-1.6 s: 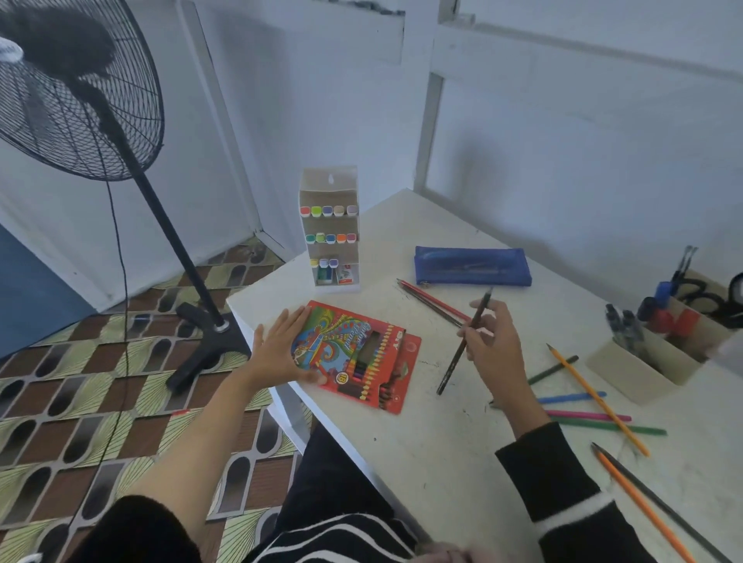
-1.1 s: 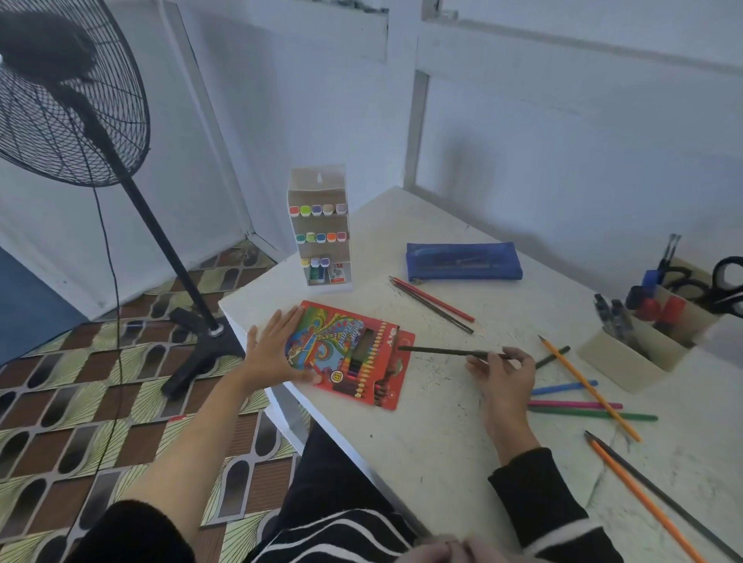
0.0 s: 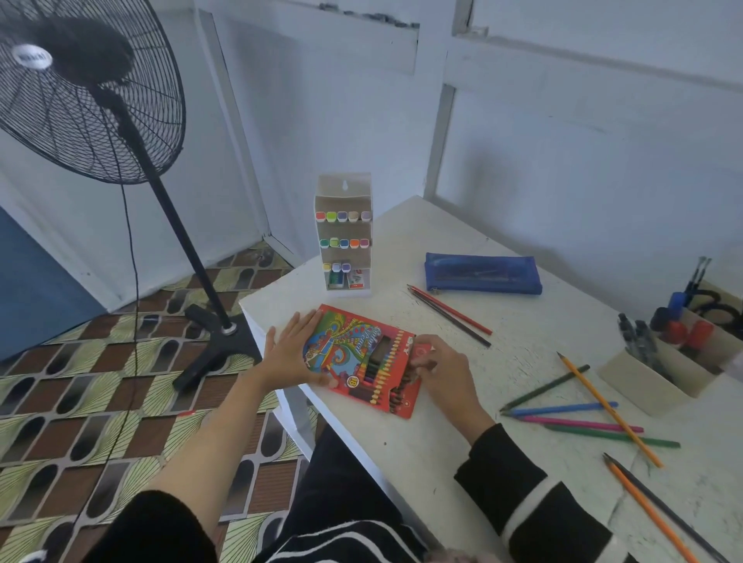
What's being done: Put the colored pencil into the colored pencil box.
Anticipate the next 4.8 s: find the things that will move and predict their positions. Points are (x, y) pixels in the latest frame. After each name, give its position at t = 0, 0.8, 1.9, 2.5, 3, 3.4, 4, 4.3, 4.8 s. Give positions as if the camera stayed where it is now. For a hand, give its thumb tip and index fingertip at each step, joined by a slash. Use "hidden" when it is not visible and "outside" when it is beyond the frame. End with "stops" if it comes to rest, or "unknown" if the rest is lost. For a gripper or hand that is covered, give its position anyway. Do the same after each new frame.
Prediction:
brown colored pencil: (450, 318) (433, 308) (469, 353) (422, 362) hidden hidden hidden hidden hidden
red colored pencil: (450, 310) (450, 310) (450, 310) (450, 310) (450, 310) (443, 300) (479, 335) (466, 353) (436, 357)
right hand: (418, 362)/(409, 347) (439, 316)/(442, 316) (496, 347)/(507, 341) (432, 367)/(429, 348) (419, 342)/(418, 335) (449, 302)/(451, 303) (493, 317)/(484, 321) (484, 349)/(487, 341) (436, 361)/(431, 353)

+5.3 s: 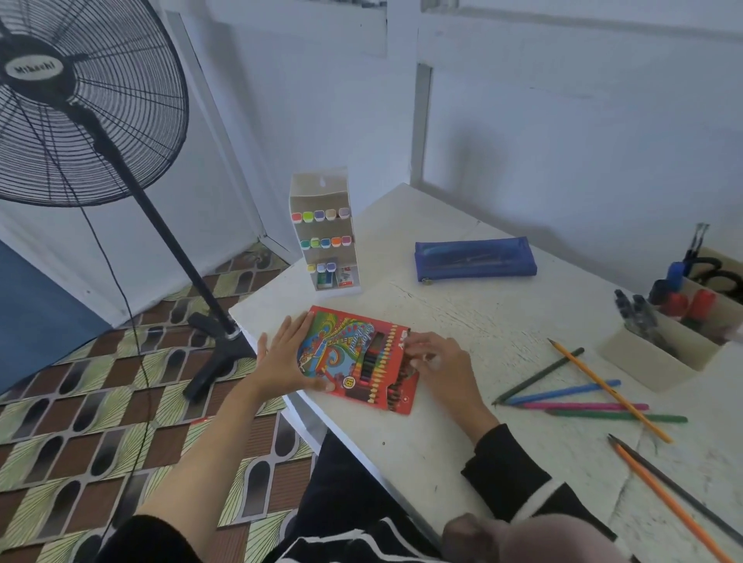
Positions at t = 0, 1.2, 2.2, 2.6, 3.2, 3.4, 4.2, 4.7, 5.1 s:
yellow-orange colored pencil: (611, 390) (519, 340) hidden hidden hidden hidden hidden hidden hidden
dark green colored pencil: (539, 376) (539, 376) (539, 376) (537, 394) (533, 344) (527, 349) (468, 369) hidden hidden
blue colored pencil: (562, 392) (562, 392) (562, 392) (562, 392) (562, 392) (562, 392) (562, 392) (562, 392) (566, 421)
red colored pencil box: (359, 360) (410, 360) stops
left hand: (338, 384)/(312, 310) (386, 376)/(367, 311) stops
right hand: (413, 360)/(406, 347) (541, 313)/(551, 291) (477, 365)/(472, 357) (514, 386)/(509, 382) (542, 308)/(544, 287) (563, 306)/(559, 296) (470, 351)/(468, 334) (516, 376)/(505, 369) (501, 412)/(496, 402)

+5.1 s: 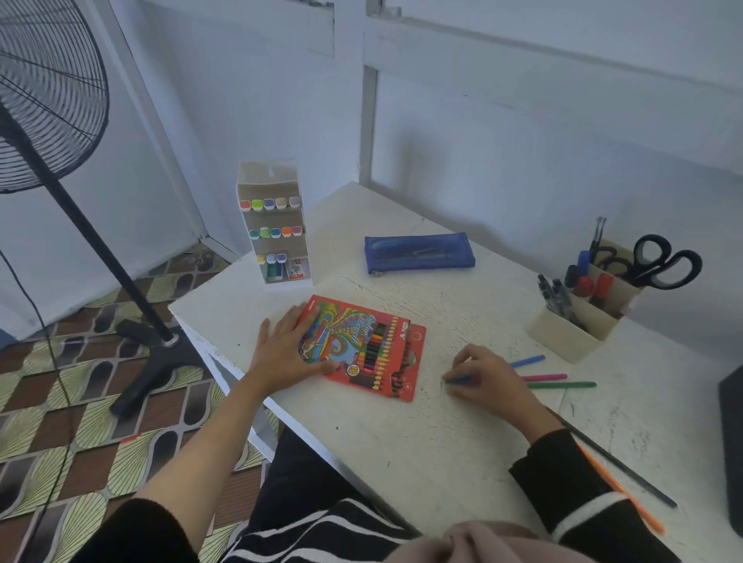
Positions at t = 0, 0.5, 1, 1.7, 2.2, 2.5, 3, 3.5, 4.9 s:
blue colored pencil: (497, 370) (472, 349) (451, 330) hidden hidden hidden hidden hidden hidden
pink colored pencil: (533, 378) (533, 378) (533, 378) (533, 378) (504, 378) (489, 346) (460, 313) (416, 335) hidden
green colored pencil: (546, 385) (546, 385) (546, 385) (546, 385) (546, 385) (546, 385) (546, 385) (546, 385) (514, 342)
red colored pencil box: (361, 347) (362, 346) (361, 346) (360, 347) (362, 347) (362, 348) (361, 347) (361, 347) (400, 351)
left hand: (338, 361)/(318, 302) (339, 361)/(317, 301) (339, 362)/(318, 302) (338, 362)/(318, 303) (339, 362)/(319, 303) (339, 362)/(317, 302) (339, 362)/(317, 301) (340, 363)/(318, 304) (380, 363)/(358, 303)
right hand: (446, 390)/(442, 381) (471, 307)/(468, 305) (495, 327)/(494, 328) (405, 332)/(410, 321) (462, 395)/(457, 382) (450, 354)/(446, 351) (502, 297)/(501, 295) (416, 338)/(419, 336) (514, 319)/(511, 314)

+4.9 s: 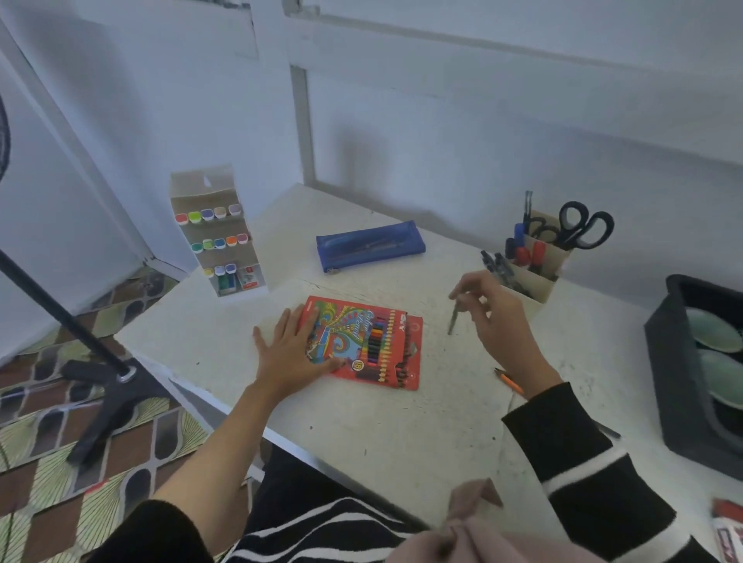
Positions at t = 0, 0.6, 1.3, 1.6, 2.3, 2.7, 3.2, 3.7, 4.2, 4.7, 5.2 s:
green colored pencil: (455, 313) (460, 315) (416, 331) hidden hidden hidden hidden hidden hidden hidden hidden
orange colored pencil: (511, 384) (511, 384) (511, 384) (511, 384) (569, 413) (544, 355) (511, 321) (489, 317) (483, 323) (456, 314) hidden
red colored pencil box: (363, 342) (362, 343) (366, 352) (369, 353) (376, 349) stops
left hand: (344, 357)/(317, 302) (347, 358)/(316, 305) (346, 365)/(322, 305) (348, 365)/(324, 306) (358, 362)/(336, 306) stops
right hand: (462, 294)/(458, 290) (504, 312)/(506, 310) (412, 333)/(413, 328) (420, 333)/(423, 327) (516, 401)/(519, 389) (514, 364)/(514, 356) (516, 323)/(531, 313) (500, 338)/(515, 333) (493, 348)/(506, 346) (488, 333)/(471, 334) (417, 329)/(412, 322)

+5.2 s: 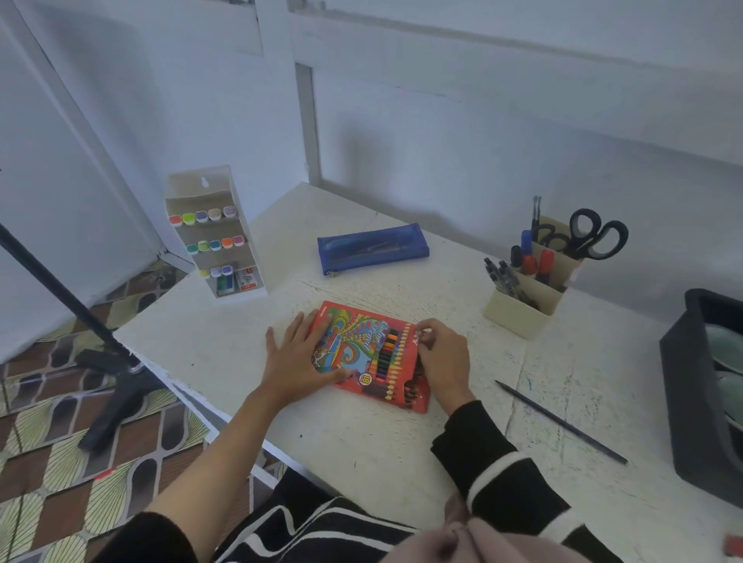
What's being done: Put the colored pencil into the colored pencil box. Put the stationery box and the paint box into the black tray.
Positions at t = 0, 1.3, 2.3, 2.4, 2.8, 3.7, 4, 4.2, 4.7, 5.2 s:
dark gray colored pencil: (561, 421) (476, 353) (429, 364) (423, 364) hidden hidden hidden hidden hidden hidden
red colored pencil box: (371, 355) (373, 355) (375, 356) (376, 356) (376, 356) (378, 324) (391, 295) (381, 299) (381, 313) (375, 365)
left hand: (352, 369)/(331, 310) (352, 370)/(329, 309) (354, 372)/(334, 305) (356, 372)/(342, 304) (366, 372)/(371, 306) (374, 317)/(349, 289) (376, 300)/(359, 279) (355, 296)/(352, 280) (344, 299)/(347, 288) (348, 341)/(341, 315)
right hand: (416, 337)/(411, 330) (504, 344)/(514, 337) (446, 365)/(452, 363) (428, 364)/(435, 363) (430, 359)/(423, 346) (432, 320)/(453, 305) (410, 306)/(438, 280) (401, 307)/(402, 301) (401, 303)/(404, 295) (408, 370)/(412, 357)

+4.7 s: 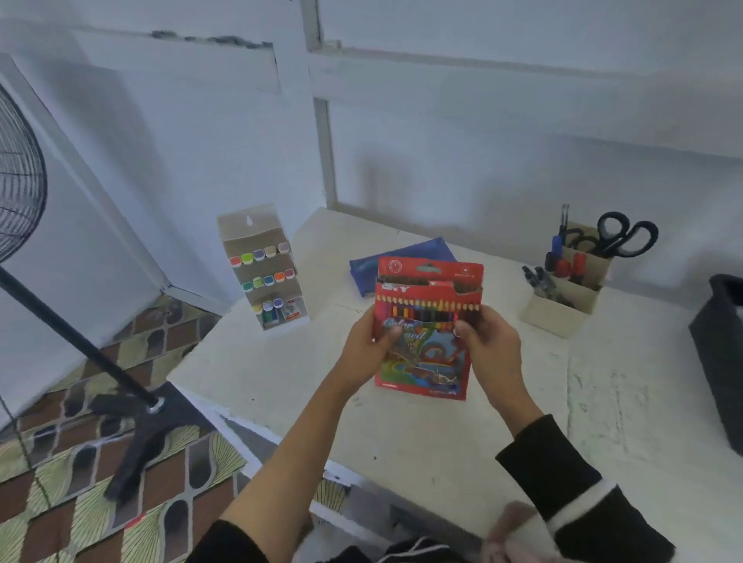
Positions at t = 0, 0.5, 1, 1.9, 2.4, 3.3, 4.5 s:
red colored pencil box: (426, 329) (421, 379) (418, 365) stops
left hand: (403, 320)/(403, 309) (401, 359)/(389, 335) (661, 451)/(687, 454) outside outside outside outside
right hand: (458, 318)/(458, 310) (467, 382)/(467, 368) outside outside outside outside outside

